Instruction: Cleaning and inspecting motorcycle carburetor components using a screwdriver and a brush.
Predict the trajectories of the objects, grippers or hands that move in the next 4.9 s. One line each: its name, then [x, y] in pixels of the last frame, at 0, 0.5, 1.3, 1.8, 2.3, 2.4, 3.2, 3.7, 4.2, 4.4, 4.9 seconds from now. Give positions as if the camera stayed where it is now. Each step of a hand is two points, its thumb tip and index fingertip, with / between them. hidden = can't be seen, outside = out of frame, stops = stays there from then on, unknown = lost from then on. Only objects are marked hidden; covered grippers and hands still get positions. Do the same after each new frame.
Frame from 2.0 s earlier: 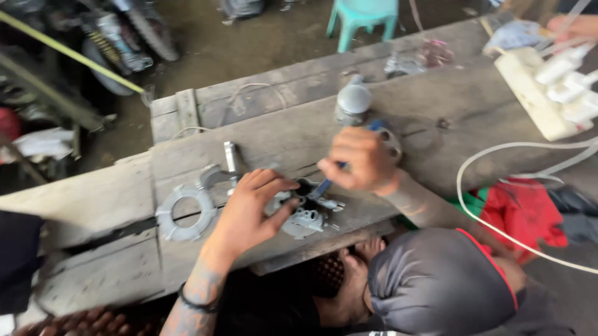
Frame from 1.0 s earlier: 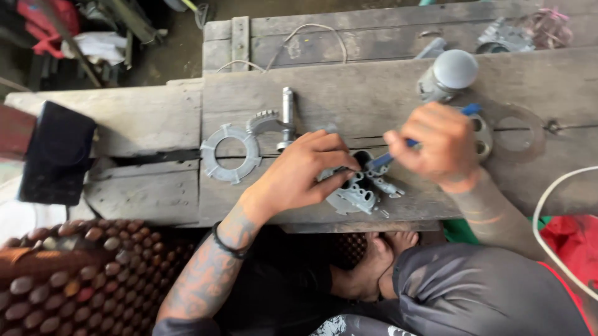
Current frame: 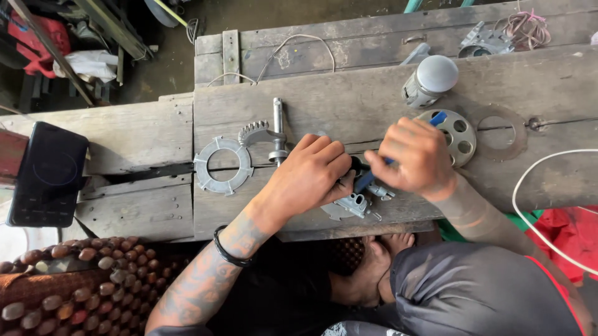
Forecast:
blue-handled brush: [389, 160] [392, 162] [400, 159] [407, 143] [373, 123] [373, 98] [377, 113] [365, 127] stops
small brass carburetor jet: hidden hidden hidden [323, 146] [310, 127] [307, 130] [310, 141] [304, 137] [304, 144] stops
left hand: [355, 171]/[336, 173] [345, 179]/[349, 176] [350, 175]/[341, 173] [313, 136]/[312, 145] [295, 130]/[302, 121] [291, 129]/[298, 122] [296, 142]/[303, 137] [303, 143]/[301, 115] [309, 147]/[302, 127] stops
right hand: [369, 148]/[394, 159] [376, 144]/[398, 157] [377, 145]/[400, 157] [382, 135]/[405, 150] [351, 127]/[375, 122] [346, 108]/[375, 106] [389, 108]/[376, 113] [354, 130]/[355, 134] [343, 126]/[357, 131] stops

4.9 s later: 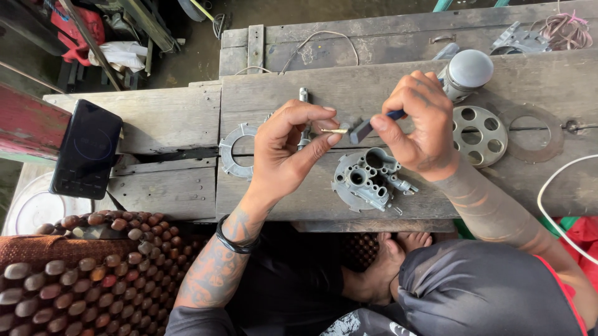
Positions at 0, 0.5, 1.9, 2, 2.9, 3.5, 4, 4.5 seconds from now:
blue-handled brush: [394, 115] [394, 115] [403, 101] [397, 112] [392, 115] [392, 115] [388, 117] [393, 108]
left hand: [341, 135]/[335, 112] [341, 137]/[331, 107] [346, 138]/[330, 97] [347, 137]/[331, 97] [340, 132]/[322, 98] [340, 133]/[322, 100] [338, 131]/[319, 96] [338, 130]/[322, 94]
right hand: [371, 115]/[388, 121] [372, 113]/[388, 119] [383, 101]/[391, 107] [377, 115]/[384, 118] [376, 115]/[382, 121] [376, 115]/[384, 121] [373, 118]/[383, 122] [381, 111]/[385, 110]

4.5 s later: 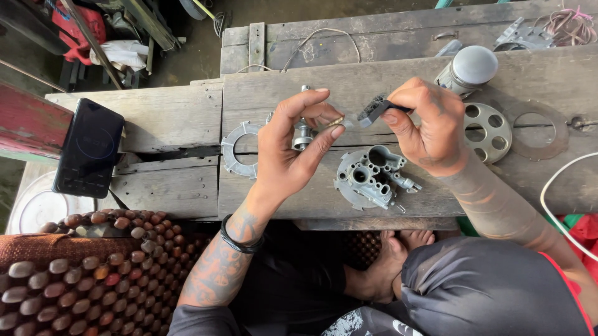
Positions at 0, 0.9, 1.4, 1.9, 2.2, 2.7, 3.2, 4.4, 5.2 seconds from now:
blue-handled brush: [396, 105] [394, 107] [388, 113] [387, 113] [387, 113] [388, 113] [390, 114] [392, 118] [386, 123]
small brass carburetor jet: [335, 122] [339, 127] [341, 131] stops
left hand: [341, 128]/[325, 92] [345, 132]/[330, 96] [348, 135]/[331, 97] [350, 137]/[331, 97] [348, 136]/[329, 97] [347, 135]/[329, 98] [347, 136]/[331, 99] [347, 137]/[336, 105] [349, 138]/[339, 110]
right hand: [384, 109]/[389, 108] [378, 113]/[386, 106] [371, 119]/[381, 111] [371, 121]/[382, 112] [373, 120]/[382, 111] [375, 120]/[383, 110] [374, 120]/[383, 111] [386, 120]/[379, 111] [385, 122]/[380, 112]

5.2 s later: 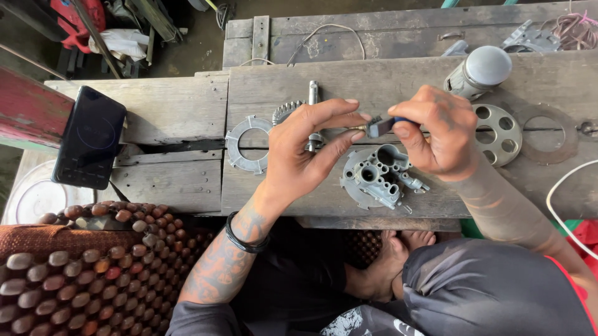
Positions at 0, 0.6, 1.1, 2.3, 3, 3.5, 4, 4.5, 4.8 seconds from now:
blue-handled brush: [399, 120] [432, 95] [426, 89] [415, 97] [414, 96] [417, 97] [416, 99] [414, 100] [406, 101]
left hand: [363, 134]/[356, 105] [368, 154]/[373, 149] [381, 162]/[393, 156] [394, 162]/[383, 159] [393, 166]/[389, 162] [386, 169]/[397, 160] [389, 166]/[388, 162] [388, 169]/[393, 157] [387, 164]/[384, 159]
right hand: [399, 119]/[393, 109] [432, 99]/[424, 88] [422, 92]/[416, 87] [407, 96]/[407, 89] [407, 95]/[406, 92] [407, 92]/[404, 93] [406, 95]/[403, 95] [403, 97]/[398, 95] [398, 98]/[396, 97]

